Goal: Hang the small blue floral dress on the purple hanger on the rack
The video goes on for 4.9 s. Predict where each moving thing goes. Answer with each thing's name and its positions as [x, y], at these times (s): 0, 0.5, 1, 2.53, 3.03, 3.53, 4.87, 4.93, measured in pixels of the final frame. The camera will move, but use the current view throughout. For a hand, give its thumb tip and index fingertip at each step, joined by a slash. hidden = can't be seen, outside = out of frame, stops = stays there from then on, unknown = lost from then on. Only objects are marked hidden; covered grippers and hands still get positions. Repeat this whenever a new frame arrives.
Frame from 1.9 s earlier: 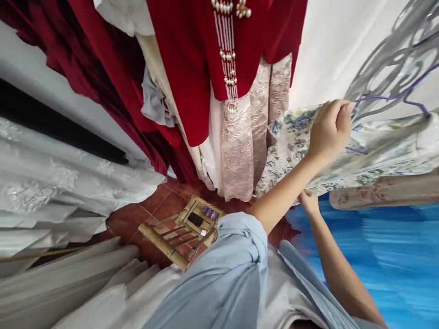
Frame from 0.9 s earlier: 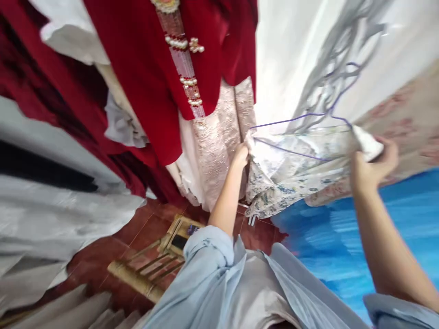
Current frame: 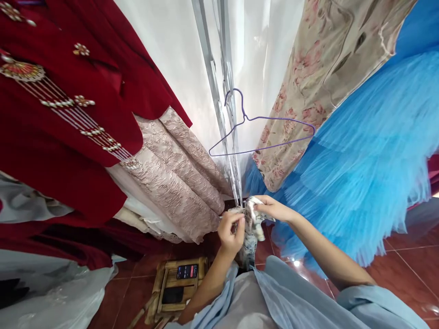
small blue floral dress: [251, 232] [257, 226] [253, 223] [236, 170] [232, 172] [228, 173] [270, 210] [266, 212]
purple wire hanger: [254, 130] [254, 130] [254, 130] [254, 130] [244, 127] [234, 124] [293, 188] [283, 189]
left hand: [243, 218]/[245, 213] [229, 236]/[233, 232] [209, 224]/[214, 214] [202, 151]/[204, 154] unknown
right hand: [250, 211]/[252, 213] [259, 218]/[255, 223] [304, 238]/[272, 230] [271, 118]/[272, 121] unknown

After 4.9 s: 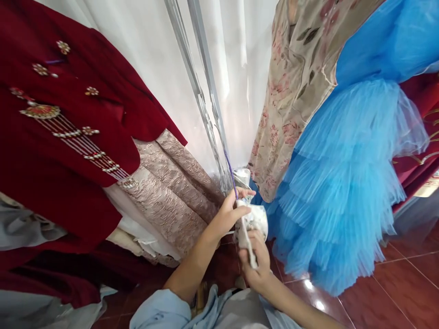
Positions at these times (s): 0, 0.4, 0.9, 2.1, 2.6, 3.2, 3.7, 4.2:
small blue floral dress: [252, 221] [208, 203] [227, 186] [215, 187] [218, 194] [218, 197] [210, 186] [237, 217]
purple wire hanger: [236, 194] [165, 147] [205, 149] [194, 153] stops
left hand: [250, 212]/[246, 200] [185, 171]/[188, 167] [210, 185]/[209, 180] [231, 228]/[230, 229] [233, 232]/[232, 237] [216, 153]/[217, 156] [155, 134]/[162, 142] [218, 189]/[224, 195]
right hand: [239, 254]/[238, 250] [247, 234]/[243, 228] [241, 221]/[244, 212] [222, 222]/[223, 231] [208, 153]/[208, 161] [217, 171]/[220, 177] [224, 213]/[223, 215] [215, 222]/[219, 223]

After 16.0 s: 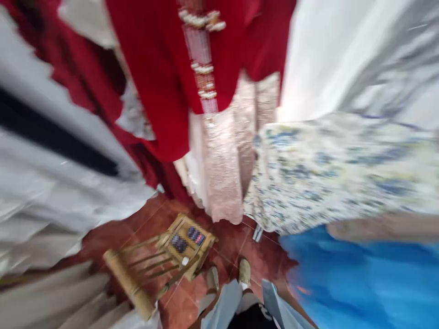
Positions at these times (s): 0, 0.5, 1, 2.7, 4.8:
small blue floral dress: [329, 174] [329, 174] [337, 194] [327, 198] [322, 194]

